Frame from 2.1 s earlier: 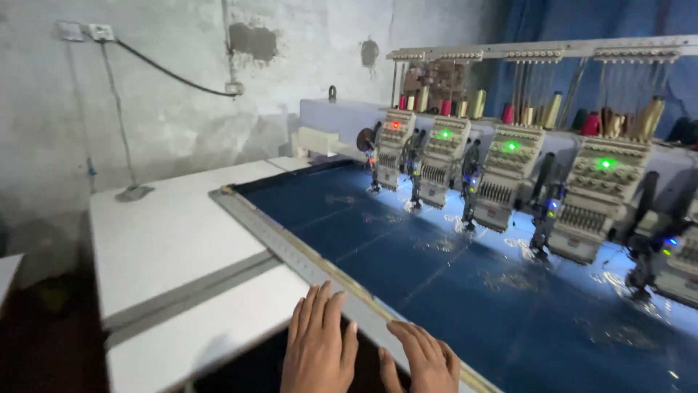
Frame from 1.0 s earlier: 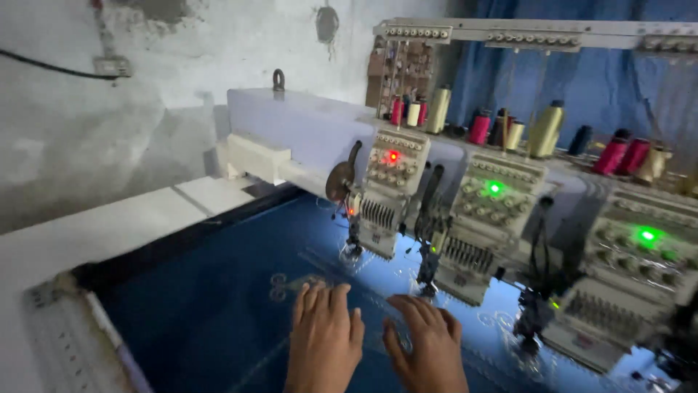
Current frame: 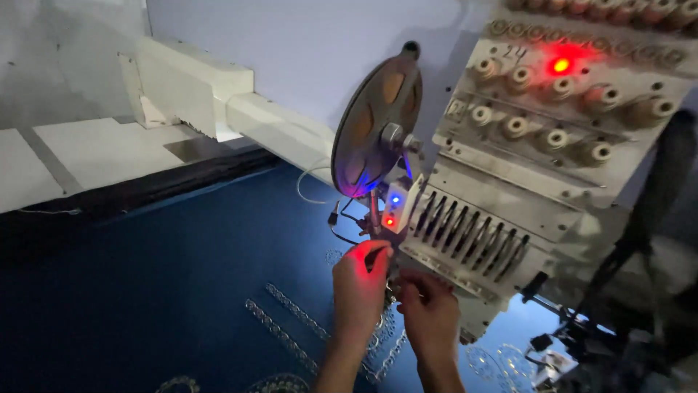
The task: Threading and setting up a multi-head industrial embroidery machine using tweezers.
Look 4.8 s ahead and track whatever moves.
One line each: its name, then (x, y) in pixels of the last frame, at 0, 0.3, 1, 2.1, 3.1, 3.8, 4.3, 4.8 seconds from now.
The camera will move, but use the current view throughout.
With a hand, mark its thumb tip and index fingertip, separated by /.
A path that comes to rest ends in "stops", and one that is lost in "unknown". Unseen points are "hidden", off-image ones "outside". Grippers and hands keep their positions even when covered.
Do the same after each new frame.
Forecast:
left hand: (387, 251)/(391, 246) (377, 260)/(384, 257) (384, 265)/(391, 260) (374, 305)/(373, 311) (387, 323)/(386, 322) (385, 302)/(389, 304) (389, 292)/(397, 291) (389, 305)/(392, 302)
right hand: (411, 290)/(397, 277) (401, 261)/(393, 259) (402, 251)/(402, 250) (401, 260)/(395, 262) (377, 370)/(376, 292) (413, 291)/(408, 298) (411, 288)/(408, 283) (419, 285)/(415, 281)

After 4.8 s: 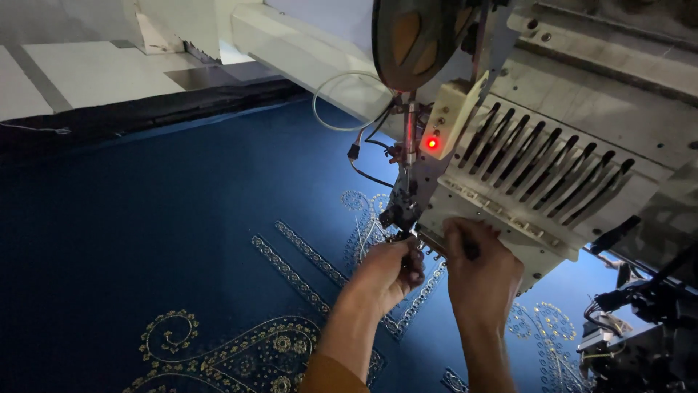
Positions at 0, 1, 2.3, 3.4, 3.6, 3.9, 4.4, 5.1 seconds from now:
dark metal tweezers: (462, 248) (443, 247) hidden hidden hidden (436, 277) (451, 281) (453, 282)
left hand: (413, 254)/(417, 250) (417, 240)/(422, 238) (385, 277)/(382, 286) (403, 254)/(400, 265) (399, 258)/(402, 263) (404, 251)/(401, 256) (413, 272)/(419, 255) (410, 258)/(413, 259)
right hand: (453, 231)/(448, 227) (431, 234)/(430, 232) (378, 290)/(371, 295) (414, 267)/(404, 271) (408, 265)/(403, 273) (410, 265)/(405, 274) (430, 275)/(419, 277) (430, 273)/(429, 282)

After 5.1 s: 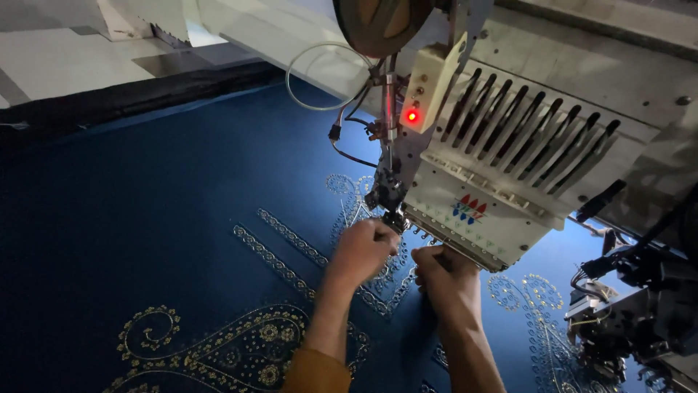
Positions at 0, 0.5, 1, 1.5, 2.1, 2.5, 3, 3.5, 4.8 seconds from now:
dark metal tweezers: (441, 261) (432, 259) (428, 262) (428, 262) (430, 260) (426, 253) (427, 252) (426, 251) (421, 253)
thin embroidery thread: hidden hidden (400, 246) (401, 245) (403, 236) (404, 231) (404, 232) stops
left hand: (397, 239)/(400, 240) (363, 213)/(353, 228) (402, 231)/(400, 249) (392, 237)/(395, 246) (376, 213)/(375, 226) (395, 233)/(400, 222) (391, 235)/(403, 218) stops
right hand: (417, 253)/(416, 262) (407, 250)/(405, 257) (404, 252)/(398, 257) (406, 254)/(400, 259) (407, 251)/(403, 254) (412, 242)/(406, 241) (408, 239)/(412, 242) (408, 236)/(413, 240) (404, 240)/(407, 245)

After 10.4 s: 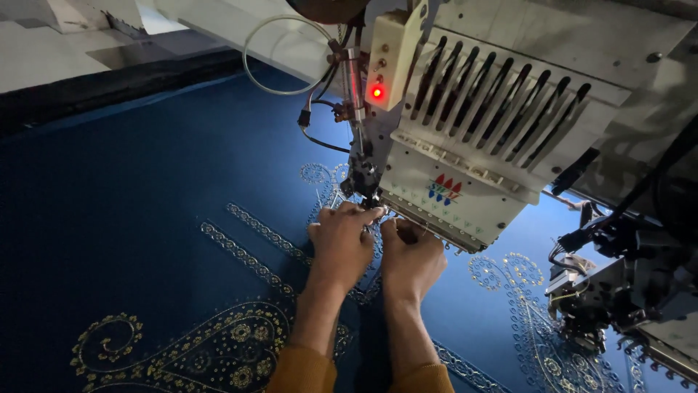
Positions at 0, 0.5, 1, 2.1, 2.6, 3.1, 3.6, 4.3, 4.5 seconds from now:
left hand: (365, 236)/(382, 216) (367, 235)/(382, 213) (368, 231)/(384, 216) (377, 213)/(378, 211) (380, 213)/(372, 208) (377, 211)/(369, 203) (376, 211)/(374, 215) (383, 211)/(372, 211) (382, 213)/(379, 213)

